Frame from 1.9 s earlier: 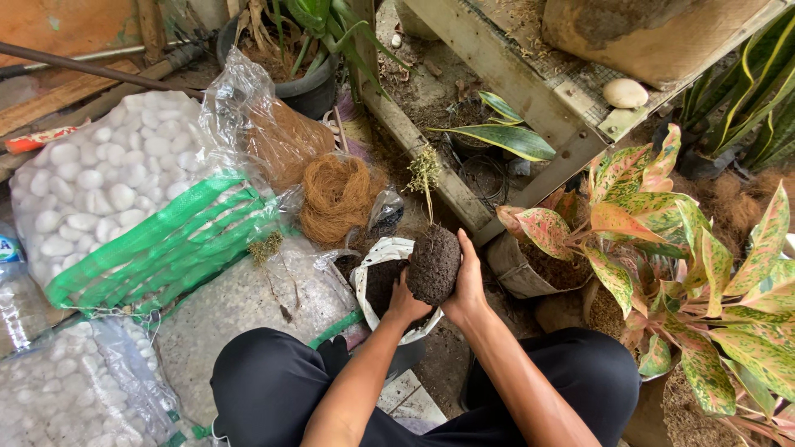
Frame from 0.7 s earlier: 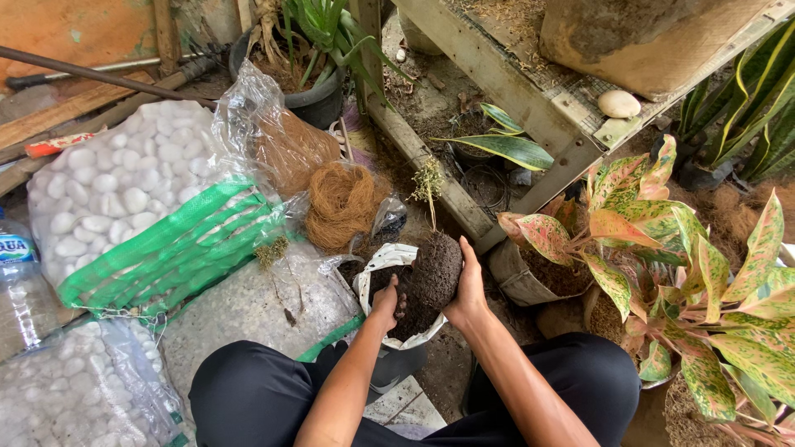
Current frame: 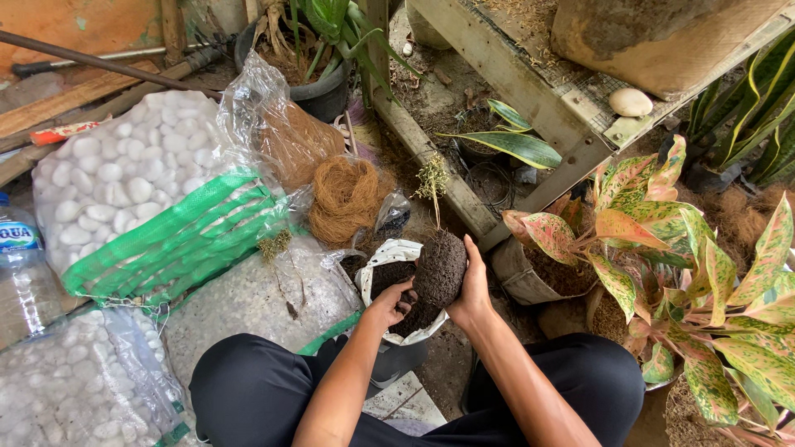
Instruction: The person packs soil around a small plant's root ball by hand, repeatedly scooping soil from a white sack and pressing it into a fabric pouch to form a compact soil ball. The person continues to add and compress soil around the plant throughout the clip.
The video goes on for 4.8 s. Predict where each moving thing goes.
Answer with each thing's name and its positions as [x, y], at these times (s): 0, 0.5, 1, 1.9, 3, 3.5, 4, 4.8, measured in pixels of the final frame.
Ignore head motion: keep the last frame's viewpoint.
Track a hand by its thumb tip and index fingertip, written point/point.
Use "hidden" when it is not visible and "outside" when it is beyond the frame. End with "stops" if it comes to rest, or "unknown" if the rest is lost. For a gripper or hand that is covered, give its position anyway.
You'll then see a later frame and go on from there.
soil ball with small plant: [440, 266] [439, 266] [435, 267] [436, 267] [435, 271] [449, 284] [438, 295] [427, 292]
handful of dark soil: hidden hidden hidden hidden [405, 301] [406, 280] [401, 263] hidden
left hand: [412, 276]/[417, 280] [410, 277]/[411, 288] [412, 275]/[401, 276] [438, 313]/[433, 300] [409, 279]/[405, 292] [398, 263]/[415, 262] [390, 244]/[406, 242] [409, 260]/[420, 255]
right hand: [468, 237]/[435, 243] [467, 238]/[434, 244] [462, 238]/[432, 244] [462, 236]/[432, 242] [462, 240]/[431, 247] [475, 259]/[445, 262] [469, 268]/[440, 269] [452, 270]/[432, 272]

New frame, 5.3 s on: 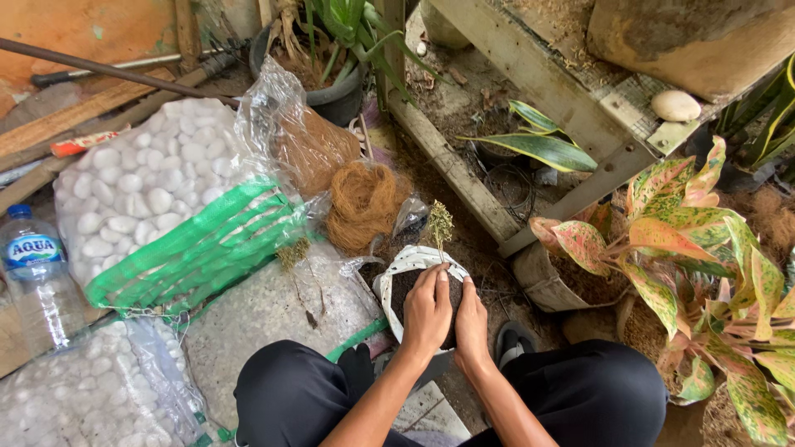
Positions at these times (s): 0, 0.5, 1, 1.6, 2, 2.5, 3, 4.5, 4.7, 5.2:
soil ball with small plant: [447, 304] [449, 304] [448, 303] [446, 312] [441, 321] [445, 322] [446, 321] [450, 315] stops
left hand: [442, 274]/[444, 265] [445, 277]/[444, 263] [455, 278]/[438, 255] [431, 261]/[419, 250] [445, 265]/[447, 282] [450, 266]/[450, 285] [452, 262]/[447, 286] [457, 255]/[425, 256] [472, 268]/[418, 234] [479, 289]/[471, 270]
right hand: [470, 282]/[450, 280] [469, 282]/[449, 285] [470, 281]/[449, 283] [475, 287]/[448, 287] [466, 297]/[449, 297] [471, 294]/[450, 293] [474, 292]/[454, 290] [476, 283]/[465, 278] [476, 283]/[452, 285] [477, 284]/[453, 283]

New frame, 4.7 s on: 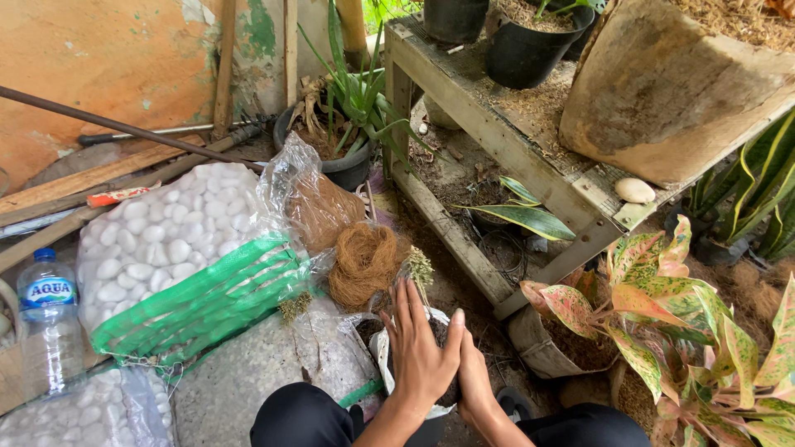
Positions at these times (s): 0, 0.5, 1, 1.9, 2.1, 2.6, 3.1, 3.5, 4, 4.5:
soil ball with small plant: [441, 356] [443, 358] [447, 340] [442, 331] [445, 332] [429, 346] [433, 352] [430, 345] [442, 339] [441, 338]
left hand: [457, 314]/[409, 281] [464, 335]/[459, 316] [410, 304]/[418, 281] [409, 306]/[424, 299] [419, 310]/[424, 298] [402, 277]/[411, 270] [429, 286]/[411, 275] [410, 281]/[402, 270] [452, 327]/[440, 298] [450, 326]/[443, 300]
right hand: [465, 329]/[444, 332] [466, 331]/[444, 329] [477, 315]/[448, 314] [474, 304]/[435, 304] [476, 301]/[438, 302] [454, 309]/[423, 317] [452, 313]/[428, 317] [454, 306]/[425, 311] [463, 311]/[440, 308] [463, 307]/[437, 308]

